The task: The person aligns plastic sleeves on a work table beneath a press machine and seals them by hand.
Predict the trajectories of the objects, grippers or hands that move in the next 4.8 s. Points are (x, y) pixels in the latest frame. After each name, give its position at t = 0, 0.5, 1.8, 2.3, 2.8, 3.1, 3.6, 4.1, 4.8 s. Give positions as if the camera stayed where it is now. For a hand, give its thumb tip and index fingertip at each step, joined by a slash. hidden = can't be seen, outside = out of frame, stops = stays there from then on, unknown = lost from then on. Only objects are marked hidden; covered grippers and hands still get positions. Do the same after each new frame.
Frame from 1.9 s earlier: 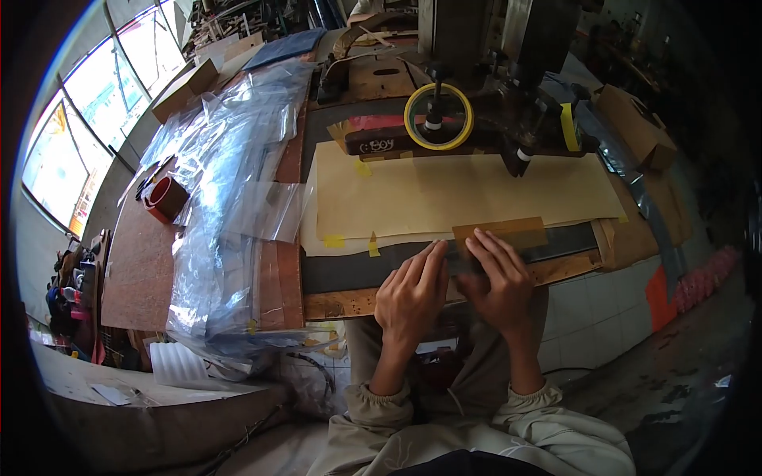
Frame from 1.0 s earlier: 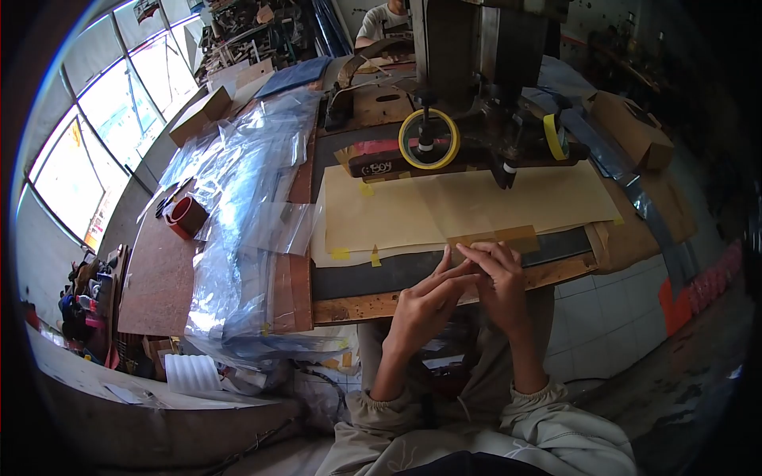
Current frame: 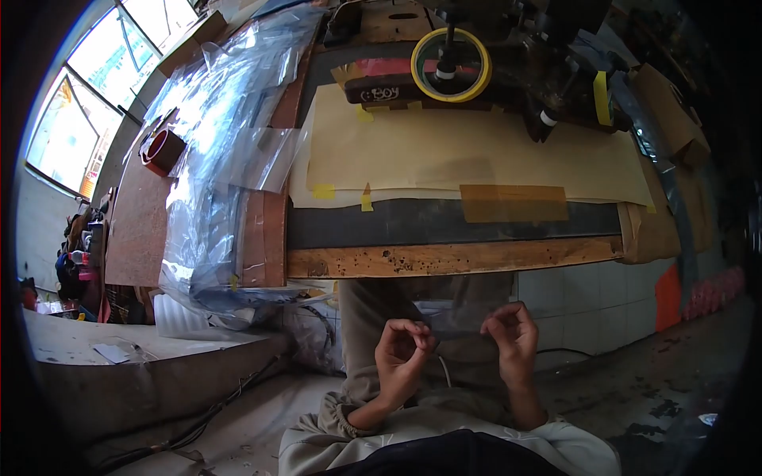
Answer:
long clear plastic sleeve: (458, 303) (467, 304) (452, 304) (208, 442) (478, 434) (516, 338) (482, 292) (486, 241) (479, 203)
left hand: (430, 341)/(415, 332) (424, 336)/(419, 300) (422, 231)/(411, 184) (87, 428)/(62, 384) (215, 351)/(216, 351) (360, 336)/(368, 338) (393, 336)/(409, 330) (471, 211)/(469, 183) (449, 178)/(452, 143)
right hand: (487, 322)/(493, 317) (494, 340)/(498, 333) (480, 368)/(493, 310) (451, 332)/(444, 327) (659, 368)/(640, 366) (564, 328)/(563, 340) (503, 324)/(499, 328) (529, 287)/(509, 284) (480, 142)/(473, 121)

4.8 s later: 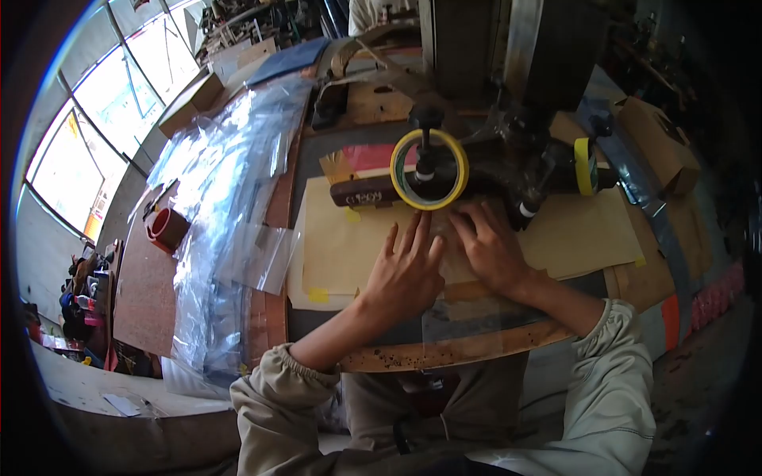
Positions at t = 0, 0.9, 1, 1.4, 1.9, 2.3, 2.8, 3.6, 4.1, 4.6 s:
left hand: (434, 275)/(434, 242) (418, 260)/(421, 223) (413, 257)/(417, 223) (413, 259)/(413, 228) (417, 266)/(419, 233) (430, 283)/(423, 265) (447, 303)/(449, 302) (447, 297)/(456, 304) (453, 295)/(457, 309) (446, 273)/(447, 289)
right hand: (463, 236)/(456, 215) (459, 251)/(447, 225) (460, 250)/(447, 224) (460, 251)/(448, 228) (456, 250)/(449, 230) (451, 258)/(462, 251) (443, 321)/(470, 297) (456, 340)/(472, 307) (458, 344)/(474, 309) (447, 308)/(456, 299)

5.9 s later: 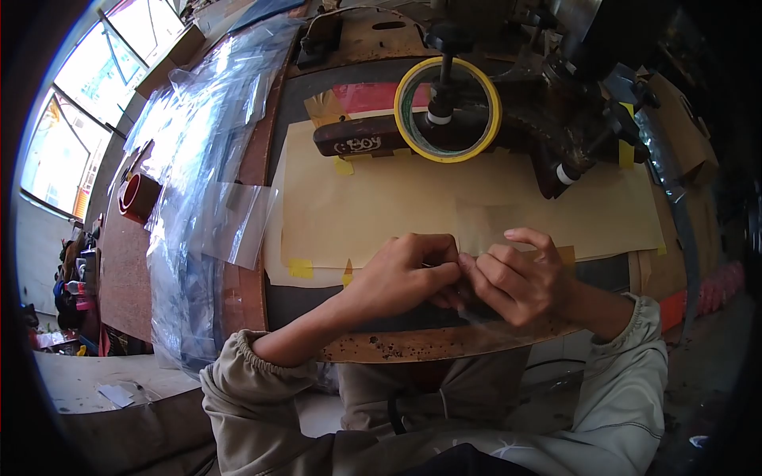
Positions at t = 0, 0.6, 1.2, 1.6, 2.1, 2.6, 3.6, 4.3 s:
long clear plastic sleeve: (488, 286) (478, 295) (471, 288) (463, 281) (461, 279) (460, 275) stops
left hand: (454, 270)/(454, 277) (448, 262)/(431, 272) (443, 253)/(450, 207) (443, 256)/(453, 202) (446, 251)/(446, 195) (444, 270)/(453, 214) (438, 256)/(447, 200) (427, 242)/(446, 190)
right hand: (477, 274)/(475, 270) (470, 254)/(476, 262) (481, 241)/(481, 224) (479, 249)/(494, 243) (464, 268)/(476, 225) (452, 299)/(474, 224) (450, 275)/(468, 211) (449, 258)/(469, 199)

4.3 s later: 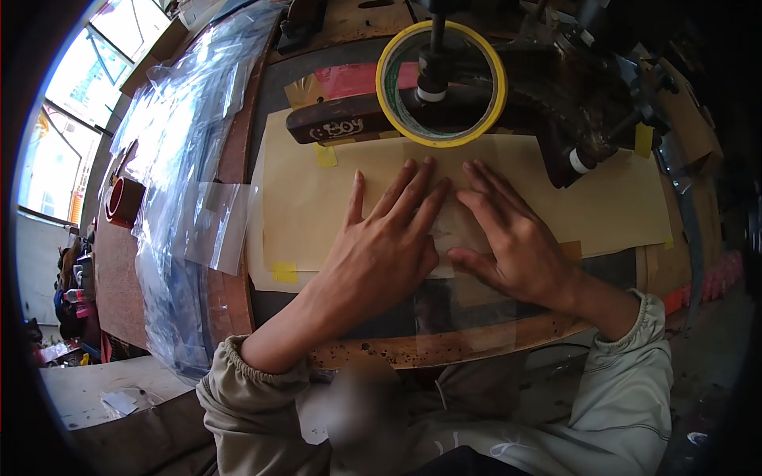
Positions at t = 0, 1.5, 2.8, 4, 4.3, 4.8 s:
long clear plastic sleeve: (458, 271) (461, 264) (464, 284) (463, 291) stops
left hand: (421, 239)/(440, 181) (420, 244)/(444, 180) (457, 316)/(469, 275) (455, 329)/(456, 311) stops

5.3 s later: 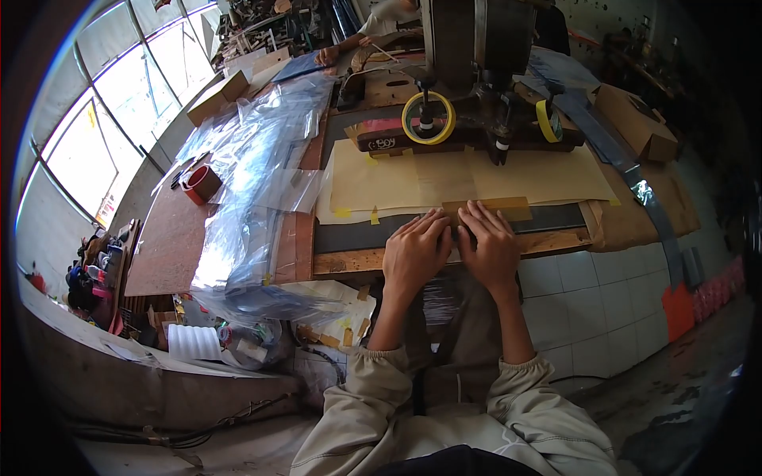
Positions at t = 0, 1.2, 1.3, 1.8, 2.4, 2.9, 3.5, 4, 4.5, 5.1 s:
long clear plastic sleeve: (450, 212) (451, 219) (448, 216) (448, 209) (452, 205) (452, 209) (456, 220) (462, 221) stops
left hand: (445, 229)/(444, 220) (449, 272)/(446, 239) (448, 271)/(447, 239) (447, 256)/(449, 237) (458, 246)/(458, 224) (462, 253)/(459, 236) (463, 276)/(461, 264) (464, 284)/(466, 271) stops
right hand: (463, 227)/(464, 209) (463, 229)/(464, 211) (462, 230)/(464, 211) (467, 230)/(469, 209) (475, 222)/(474, 220) (476, 229)/(477, 236) (449, 182)/(449, 169) (441, 187)/(437, 162) (451, 177)/(440, 166) (440, 210)/(437, 184)

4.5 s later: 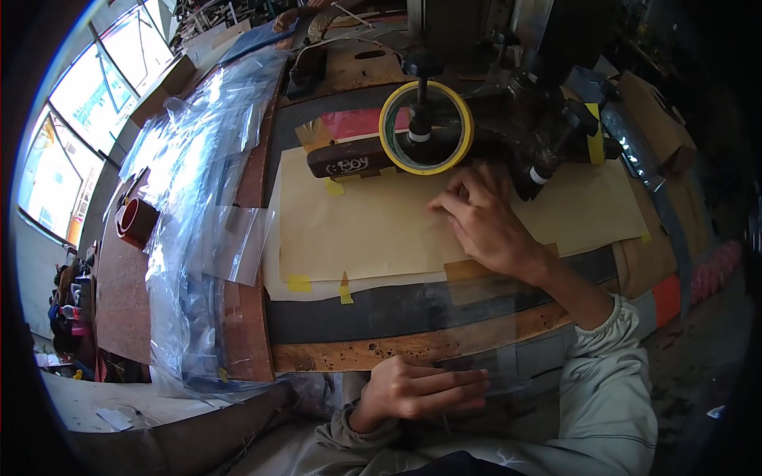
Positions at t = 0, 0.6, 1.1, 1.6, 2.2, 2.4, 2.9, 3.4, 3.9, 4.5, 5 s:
long clear plastic sleeve: (476, 307) (471, 309) (474, 299) (463, 300) (457, 281) (460, 276) (462, 275) (452, 280) (452, 285) (450, 295) (458, 279)
left hand: (477, 394)/(480, 380) (477, 388)/(481, 373) (476, 387)/(484, 370) (482, 395)/(486, 362) (426, 284)/(424, 245) (428, 286)/(425, 245) (429, 286)/(421, 243) (422, 289)/(421, 245) (426, 285)/(418, 238) (424, 280)/(414, 224) (426, 260)/(423, 207)
right hand: (456, 217)/(439, 199) (442, 276)/(437, 237) (433, 285)/(443, 236) (432, 285)/(437, 234) (442, 279)/(457, 237) (441, 279)/(455, 238) (442, 278)/(461, 240) (445, 274)/(462, 237) (445, 264)/(455, 231) (429, 224)/(438, 202) (446, 225)/(449, 200)

